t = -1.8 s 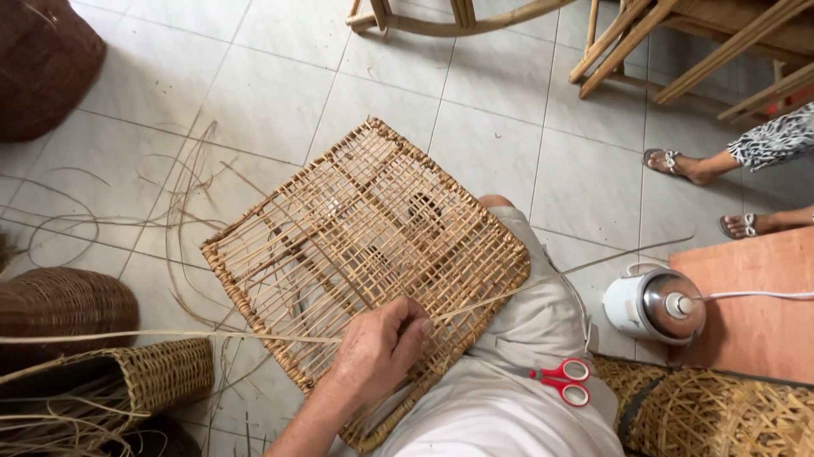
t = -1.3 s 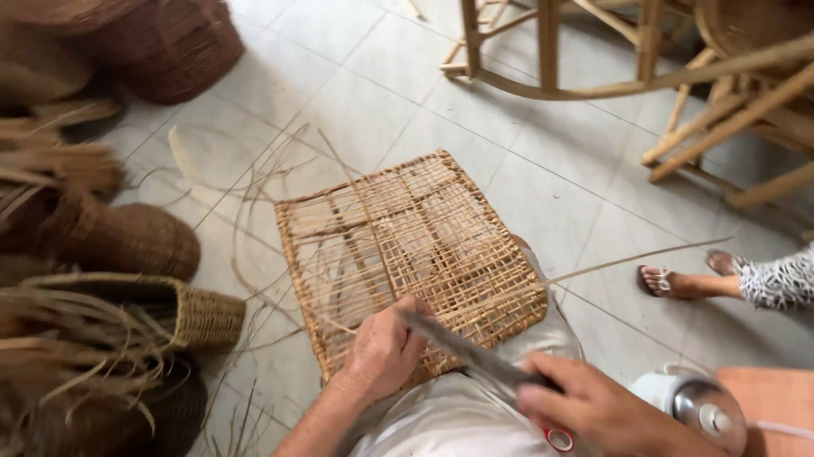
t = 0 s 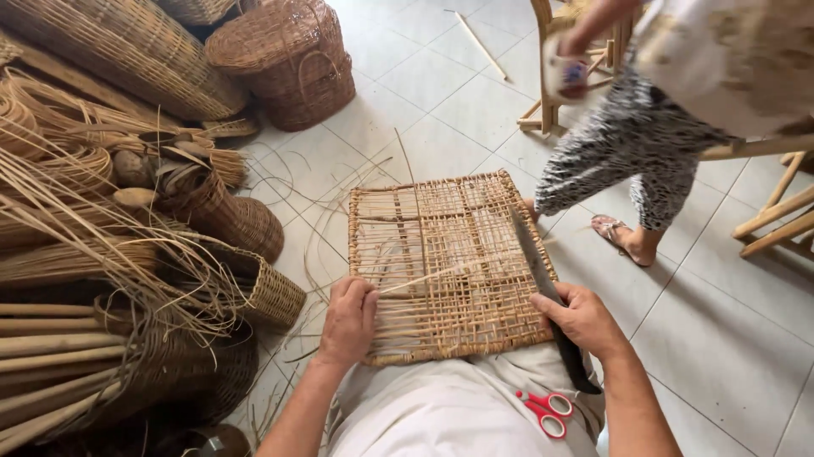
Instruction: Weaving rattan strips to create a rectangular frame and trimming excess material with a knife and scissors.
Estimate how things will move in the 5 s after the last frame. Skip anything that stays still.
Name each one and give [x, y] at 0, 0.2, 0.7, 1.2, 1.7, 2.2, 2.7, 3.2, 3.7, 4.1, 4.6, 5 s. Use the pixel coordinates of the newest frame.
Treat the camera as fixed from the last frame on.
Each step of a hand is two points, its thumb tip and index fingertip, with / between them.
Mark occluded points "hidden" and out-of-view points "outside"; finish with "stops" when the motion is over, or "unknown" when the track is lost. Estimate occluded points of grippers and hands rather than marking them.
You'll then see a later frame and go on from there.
woven rectangular rattan frame: [448, 269] [452, 282] stops
long black-handled knife: [549, 294] [559, 317] [529, 332] [493, 345] [483, 336] [485, 348] [467, 367] [465, 353] [462, 350] [445, 374] [458, 357] [450, 380]
long thin rattan strip: [439, 273] [446, 273] [446, 297] [451, 296] [510, 294] [492, 316] [518, 329] [495, 335] [492, 335] [486, 353] [487, 331] [470, 355]
left hand: [375, 293]/[374, 296] [370, 294]/[373, 299] [384, 302]/[381, 310] [401, 291]/[400, 296] [445, 350]/[443, 358] [446, 377]/[434, 390] [440, 372]/[450, 373] [462, 365]/[475, 372] [460, 364]/[461, 368] [438, 388]/[454, 396] [424, 402]/[450, 387] [433, 383]/[435, 401]
right hand: [527, 304]/[539, 324] [540, 324]/[560, 343] [530, 347]/[527, 348] [492, 354]/[481, 332] [481, 347]/[468, 321] [487, 360]/[473, 332] [467, 379]/[442, 341] [464, 367]/[448, 331] [458, 366]/[449, 333] [455, 387]/[448, 387] [480, 368]/[471, 343] [457, 394]/[438, 361]

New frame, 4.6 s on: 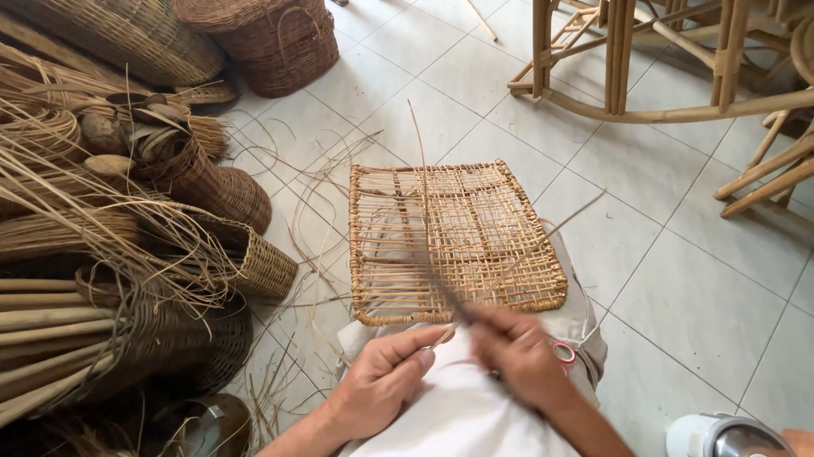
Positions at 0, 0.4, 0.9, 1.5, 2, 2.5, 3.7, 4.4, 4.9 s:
long black-handled knife: [460, 312] [455, 333] [455, 322] [452, 324] [461, 322] [489, 308] [528, 313] [588, 281] [501, 314]
long thin rattan strip: [490, 286] [474, 309] [477, 301] [480, 296] [486, 296] [501, 292] [498, 301] [496, 326] [510, 308]
left hand: [429, 355]/[454, 340] [438, 336]/[440, 353] [452, 332]/[463, 325] [443, 329]/[464, 319] [446, 331]/[473, 315] [423, 367]/[445, 349] [415, 348]/[434, 343] [399, 383]/[419, 374] [453, 362]/[452, 288]
right hand: [483, 322]/[473, 299] [462, 346]/[442, 316] [460, 335]/[442, 312] [458, 337]/[452, 338] [468, 337]/[445, 307] [496, 323]/[486, 297] [535, 328]/[515, 289] [588, 292]/[583, 261] [508, 327]/[493, 291]

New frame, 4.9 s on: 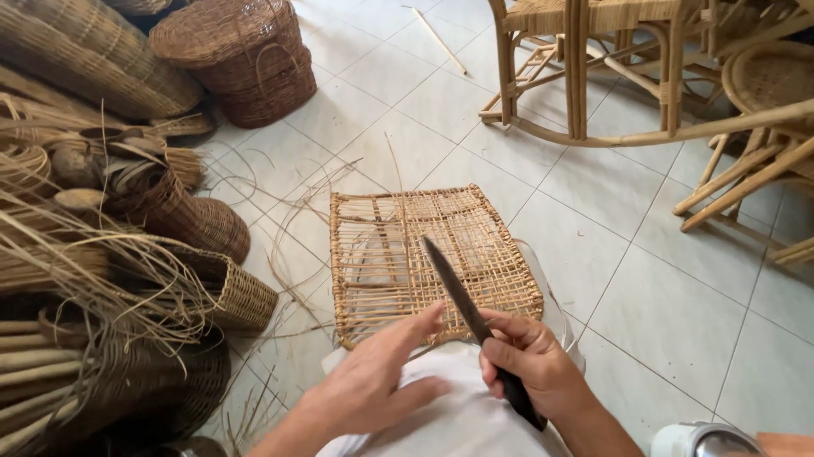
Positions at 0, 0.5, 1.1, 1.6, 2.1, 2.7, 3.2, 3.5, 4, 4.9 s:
long black-handled knife: [482, 333] [467, 332] [467, 333] [469, 329] [473, 328] [468, 333] stops
long thin rattan strip: [490, 326] [458, 339] [450, 332] [468, 336] [470, 337] [468, 343] [466, 347] [467, 349] [464, 348] [459, 351]
left hand: [438, 384]/[434, 310] [465, 344]/[477, 342] [453, 330]/[463, 337] [468, 341]/[487, 330] [473, 346]/[499, 347] [469, 353]/[505, 340] [468, 356]/[507, 338] [474, 355]/[484, 373] [463, 357]/[500, 332] [470, 353]/[484, 357]
right hand: [489, 345]/[473, 311] [473, 351]/[462, 313] [473, 350]/[469, 291] [478, 348]/[464, 305] [482, 351]/[477, 288] [478, 357]/[484, 281] [480, 359]/[492, 280] [480, 359]/[468, 313] [479, 359]/[479, 284] [475, 358]/[489, 285]

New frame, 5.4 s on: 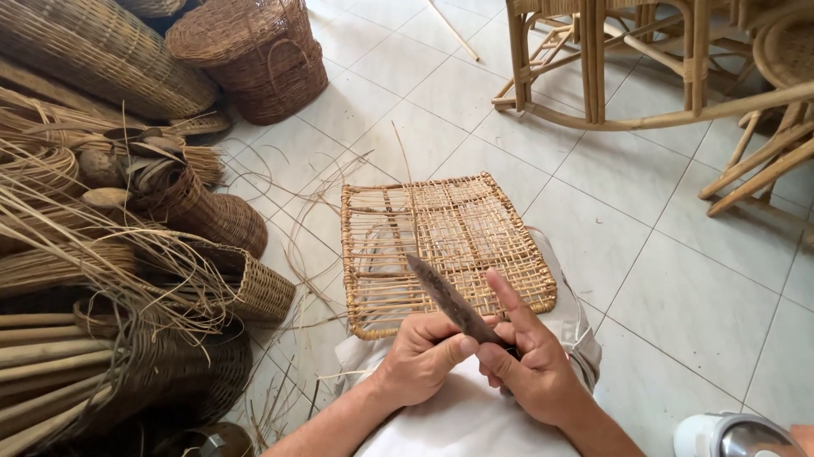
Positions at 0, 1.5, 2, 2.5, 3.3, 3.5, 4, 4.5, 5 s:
long black-handled knife: [471, 322] hidden [514, 287] [500, 300] [479, 320] [470, 330] [451, 357] [572, 292] [503, 320]
long thin rattan strip: [464, 338] hidden hidden hidden [509, 287] [480, 317] [485, 325] [486, 329] [471, 333]
left hand: [473, 343]/[497, 341] [467, 314]/[475, 318] unknown

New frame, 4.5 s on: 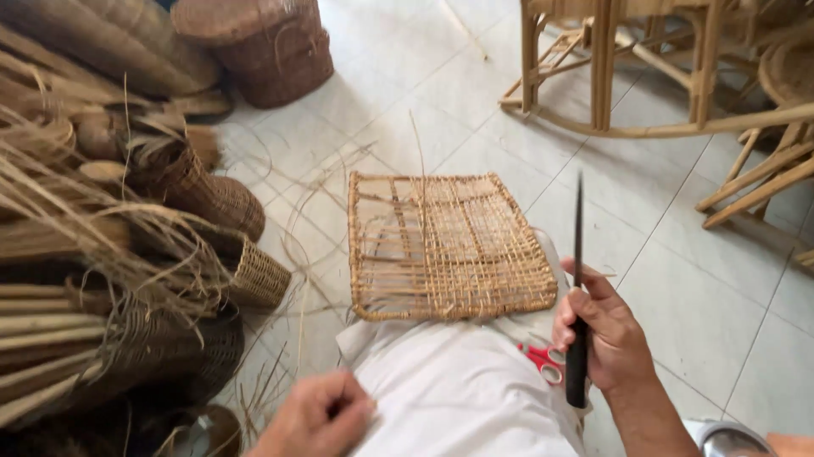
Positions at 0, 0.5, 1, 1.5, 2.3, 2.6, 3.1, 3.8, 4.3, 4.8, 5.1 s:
long black-handled knife: [577, 298] [507, 322] [474, 341] [652, 281] [541, 299] [504, 327] [473, 347] [483, 337] [478, 337] [540, 312] [542, 311]
long thin rattan strip: [490, 330] [475, 333] [489, 328] [493, 344] [498, 316] [506, 305] [505, 320] [466, 333] [465, 338] [487, 316] [476, 328]
left hand: [375, 409]/[360, 422] [431, 371]/[418, 381] [442, 365]/[427, 375] [343, 407]/[329, 417] [451, 350]/[444, 359] [474, 338]/[470, 344] [462, 351]/[466, 360] [455, 349]/[454, 343] [457, 344]/[456, 338] [451, 335]/[447, 339] [416, 354]/[415, 358]
right hand: [571, 301]/[560, 271] [508, 339]/[495, 301] [481, 363]/[464, 333] [641, 288]/[633, 266] [539, 323]/[521, 288] [501, 343]/[487, 317] [477, 363]/[465, 330] [493, 353]/[472, 308] [488, 350]/[463, 314] [540, 321]/[520, 292] [545, 329]/[524, 298]

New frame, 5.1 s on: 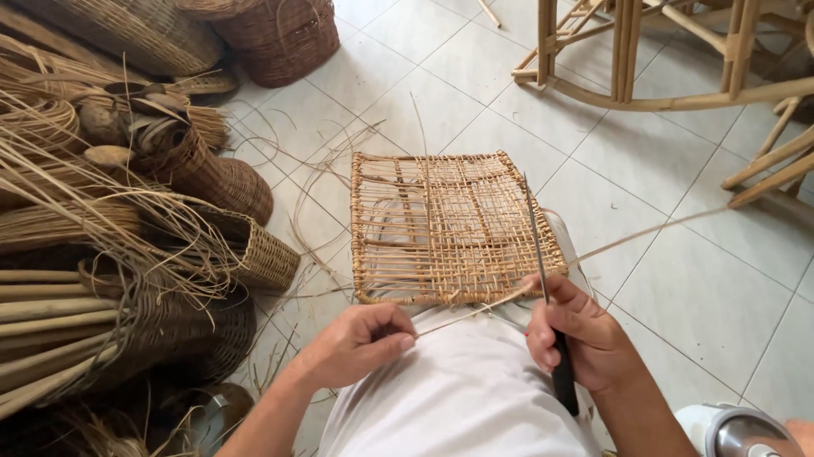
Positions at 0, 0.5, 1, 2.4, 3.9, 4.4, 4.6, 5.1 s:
long black-handled knife: [547, 294] [536, 305] [635, 261] [460, 344] [544, 303] [518, 291] [515, 280] [509, 277]
long thin rattan strip: [477, 312] [495, 315] [504, 302] [454, 348] [461, 182] hidden hidden hidden
left hand: [415, 338]/[414, 343] [459, 335]/[462, 333] [401, 335]/[397, 350] [411, 387]/[408, 396] [309, 258]/[328, 257] outside [313, 350]/[312, 353] [202, 221]/[199, 208]
right hand: [549, 313]/[528, 281] [537, 317]/[517, 286] [631, 280]/[603, 270] [472, 365]/[457, 332] [532, 316]/[520, 289] [513, 315]/[506, 278] [516, 306]/[510, 258] [516, 296]/[512, 256]

